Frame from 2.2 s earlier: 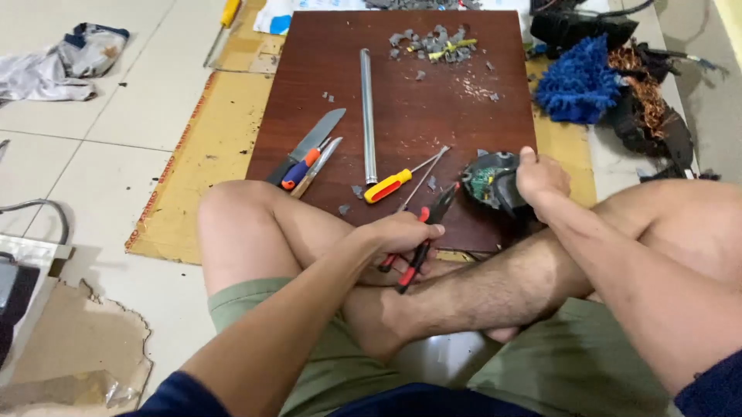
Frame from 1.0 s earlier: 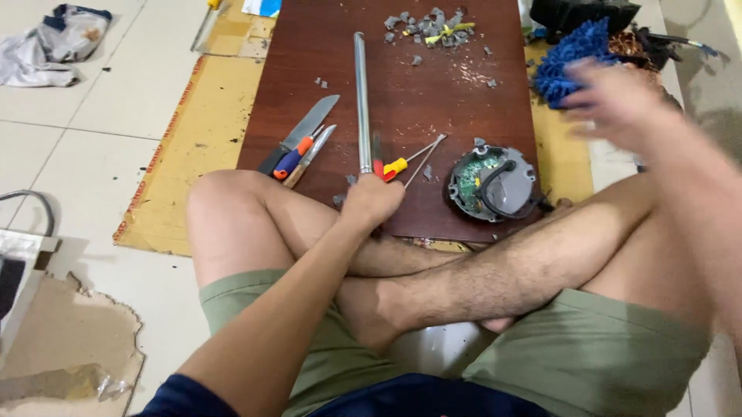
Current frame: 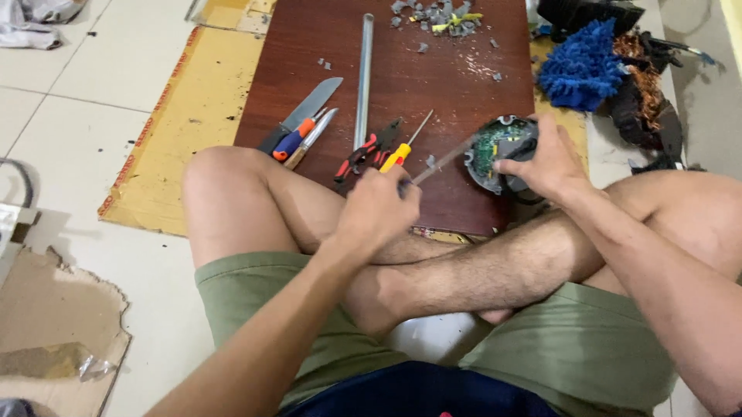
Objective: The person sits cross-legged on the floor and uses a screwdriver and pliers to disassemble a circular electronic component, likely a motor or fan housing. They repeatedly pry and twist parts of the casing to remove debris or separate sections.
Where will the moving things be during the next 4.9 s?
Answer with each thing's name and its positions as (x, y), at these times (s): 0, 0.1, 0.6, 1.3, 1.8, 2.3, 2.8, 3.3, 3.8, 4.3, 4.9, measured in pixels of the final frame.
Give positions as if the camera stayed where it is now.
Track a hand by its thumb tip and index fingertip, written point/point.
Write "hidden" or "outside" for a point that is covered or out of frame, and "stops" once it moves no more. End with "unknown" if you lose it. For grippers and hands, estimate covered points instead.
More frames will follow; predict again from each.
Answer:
blue-handled screwdriver: (422, 176) (431, 198) (448, 209) (469, 205) (469, 202) (470, 198) (462, 204) (455, 210) (463, 201) (455, 211) (425, 205)
round black motor housing with green circuit board: (504, 156) (506, 156) (501, 166) (501, 169) (491, 168) (508, 163) (494, 169) (494, 164) (499, 173) (495, 167) (488, 169)
left hand: (410, 192)/(407, 187) (422, 213)/(425, 205) (440, 212)/(448, 220) (478, 228)/(463, 227) (446, 218)/(448, 225) (468, 215)/(467, 224) (465, 192)/(454, 191) (448, 214)/(458, 216) (454, 230)/(451, 220) (452, 231)/(453, 221) (418, 197)/(416, 213)
right hand: (495, 168)/(527, 122) (497, 168)/(528, 119) (490, 177)/(514, 125) (485, 168)/(519, 137) (482, 179)/(507, 129) (489, 170)/(525, 135) (479, 186)/(498, 132) (486, 173)/(509, 125) (488, 175)/(521, 143) (481, 172)/(515, 136) (474, 178)/(502, 137)

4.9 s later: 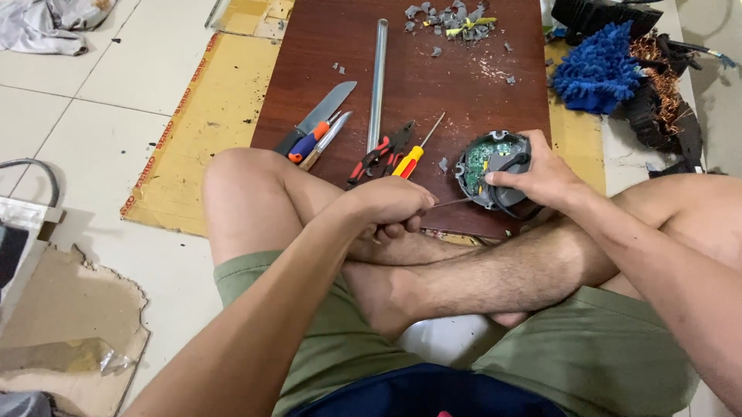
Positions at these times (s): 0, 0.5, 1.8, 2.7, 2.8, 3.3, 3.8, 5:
blue-handled screwdriver: (434, 206) (455, 218) (471, 215) (477, 220) (478, 221) (474, 217) (453, 221) (463, 211)
round black motor housing with green circuit board: (496, 171) (494, 168) (504, 181) (511, 181) (515, 182) (516, 181) (508, 181) (505, 179)
left hand: (427, 198)/(425, 214) (441, 231)/(455, 225) (459, 238)/(456, 237) (463, 232)/(461, 234) (468, 240)/(479, 252) (476, 231)/(476, 220) (447, 223)/(455, 226) (452, 228)/(460, 234)
right hand: (482, 180)/(509, 140) (481, 181)/(511, 136) (494, 154)/(506, 144) (508, 146)/(521, 148) (513, 149)/(524, 148) (520, 145)/(529, 157) (507, 150)/(516, 157) (506, 144)/(520, 149)

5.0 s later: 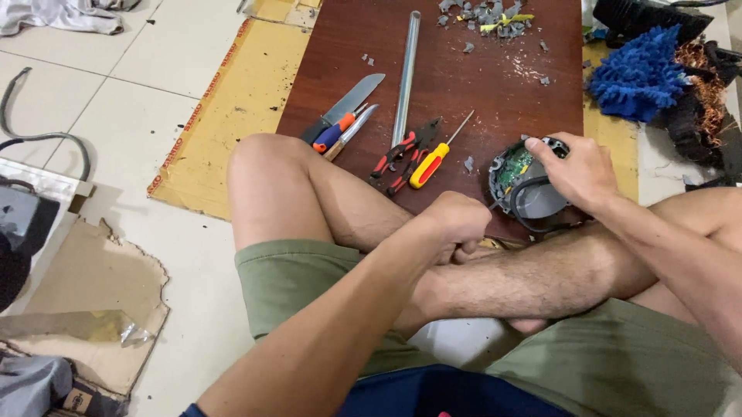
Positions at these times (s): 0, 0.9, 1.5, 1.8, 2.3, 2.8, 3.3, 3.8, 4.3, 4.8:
blue-handled screwdriver: (485, 211) (473, 201) (465, 195) (448, 201) (461, 201) (472, 199) (472, 208) hidden hidden hidden
round black motor housing with green circuit board: (529, 181) (523, 186) (536, 166) (541, 132) (536, 156) (533, 162) (526, 171) (525, 176) (541, 172) (541, 179)
left hand: (472, 228)/(480, 233) (498, 251)/(496, 240) (469, 205)/(471, 192) (445, 211)/(450, 200) (459, 219)/(463, 203) (467, 212)/(475, 203) (460, 219)/(477, 214) (494, 210)/(477, 206) (538, 222)/(517, 200) (494, 225)/(490, 224)
right hand: (532, 145)/(546, 151) (533, 149)/(541, 170) (557, 134)/(572, 155) (542, 148)/(559, 110) (555, 140)/(570, 134) (516, 164)/(562, 133) (514, 173)/(546, 136) (513, 167)/(541, 144) (529, 158)/(566, 147) (531, 160)/(570, 152)

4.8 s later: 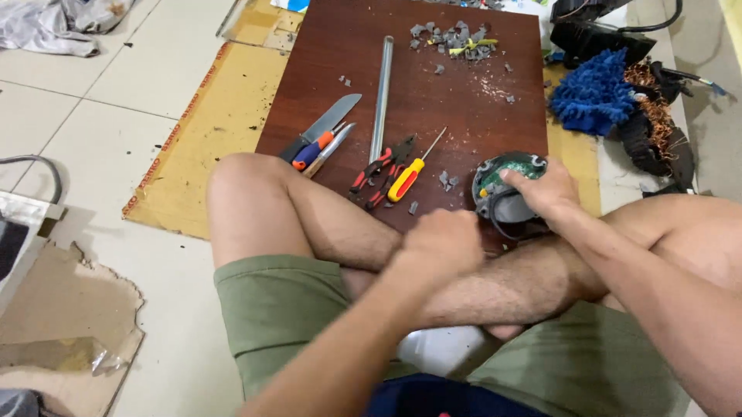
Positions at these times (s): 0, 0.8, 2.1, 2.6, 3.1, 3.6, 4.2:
blue-handled screwdriver: hidden (454, 215) (430, 234) (433, 229) (452, 235) (469, 239) hidden
round black motor housing with green circuit board: (511, 191) (499, 198) (484, 199) (483, 200) (482, 202) (500, 205) (494, 201)
left hand: (468, 237)/(465, 236) (450, 225)/(455, 220) (419, 249)/(434, 248) (416, 250)/(422, 256) (460, 236)/(460, 244) (466, 271)/(462, 239) (461, 253)/(459, 254)
right hand: (502, 174)/(537, 166) (490, 180)/(518, 169) (470, 186)/(494, 169) (468, 188)/(493, 169) (472, 191)/(492, 177) (495, 180)/(525, 177) (488, 180)/(512, 172)

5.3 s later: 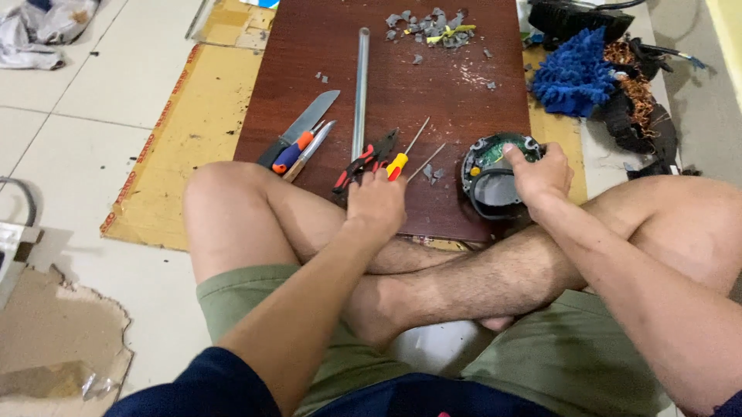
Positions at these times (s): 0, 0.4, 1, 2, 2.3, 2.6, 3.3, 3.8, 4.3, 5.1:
red and black pliers: (368, 161) (374, 159) (370, 162) (374, 158) (382, 153) (430, 188) (418, 201) (450, 214) (464, 223) (450, 211)
blue-handled screwdriver: (410, 178) (414, 175) (412, 170) (432, 188) stops
round black motor housing with green circuit board: (501, 175) (480, 157) (503, 181) (493, 189) (494, 185) (493, 182) (492, 182) (490, 181) (490, 178) (505, 159)
left hand: (396, 202)/(398, 188) (396, 195)/(384, 176) (384, 194)/(382, 166) (367, 179)/(350, 157) (365, 174)/(355, 161) (408, 201)/(402, 186) (434, 200)/(428, 184) (451, 206)/(432, 206) (464, 206)/(473, 221) (457, 225)/(454, 228)
right hand: (509, 151)/(536, 155) (484, 177)/(491, 148) (512, 153)/(539, 160) (484, 175)/(515, 165) (490, 170)/(522, 160) (489, 165)/(523, 152) (487, 165)/(520, 149) (482, 154)/(512, 149) (489, 144)/(511, 146) (493, 178)/(476, 161)

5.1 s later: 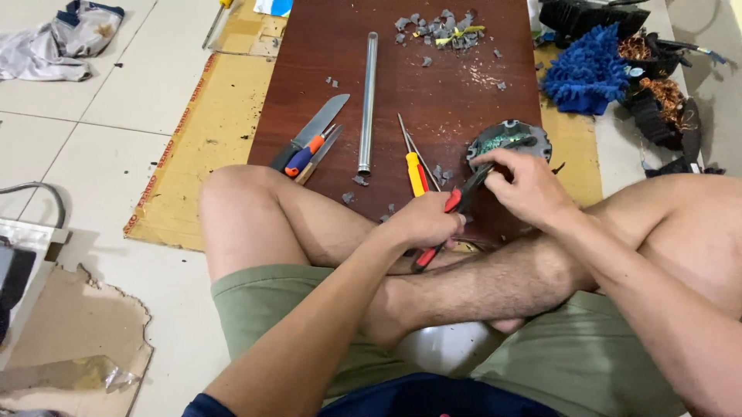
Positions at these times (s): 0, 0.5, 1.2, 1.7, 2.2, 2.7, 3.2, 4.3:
red and black pliers: (450, 211) (382, 201) (392, 206) stops
round black motor housing with green circuit board: (509, 156) (509, 156) (509, 156) (501, 160) (501, 164) (498, 177) stops
left hand: (459, 225)/(457, 228) (384, 192)/(394, 192) (392, 189)/(404, 199) (391, 189)/(404, 202) (389, 189)/(399, 196) (390, 192)/(402, 202) stops
right hand: (494, 177)/(476, 160) (595, 122)/(591, 122) (558, 134)/(555, 143) (497, 181)/(530, 128) (499, 175)/(526, 148) (510, 183)/(514, 157) (502, 186)/(505, 165) (502, 188)/(502, 165)

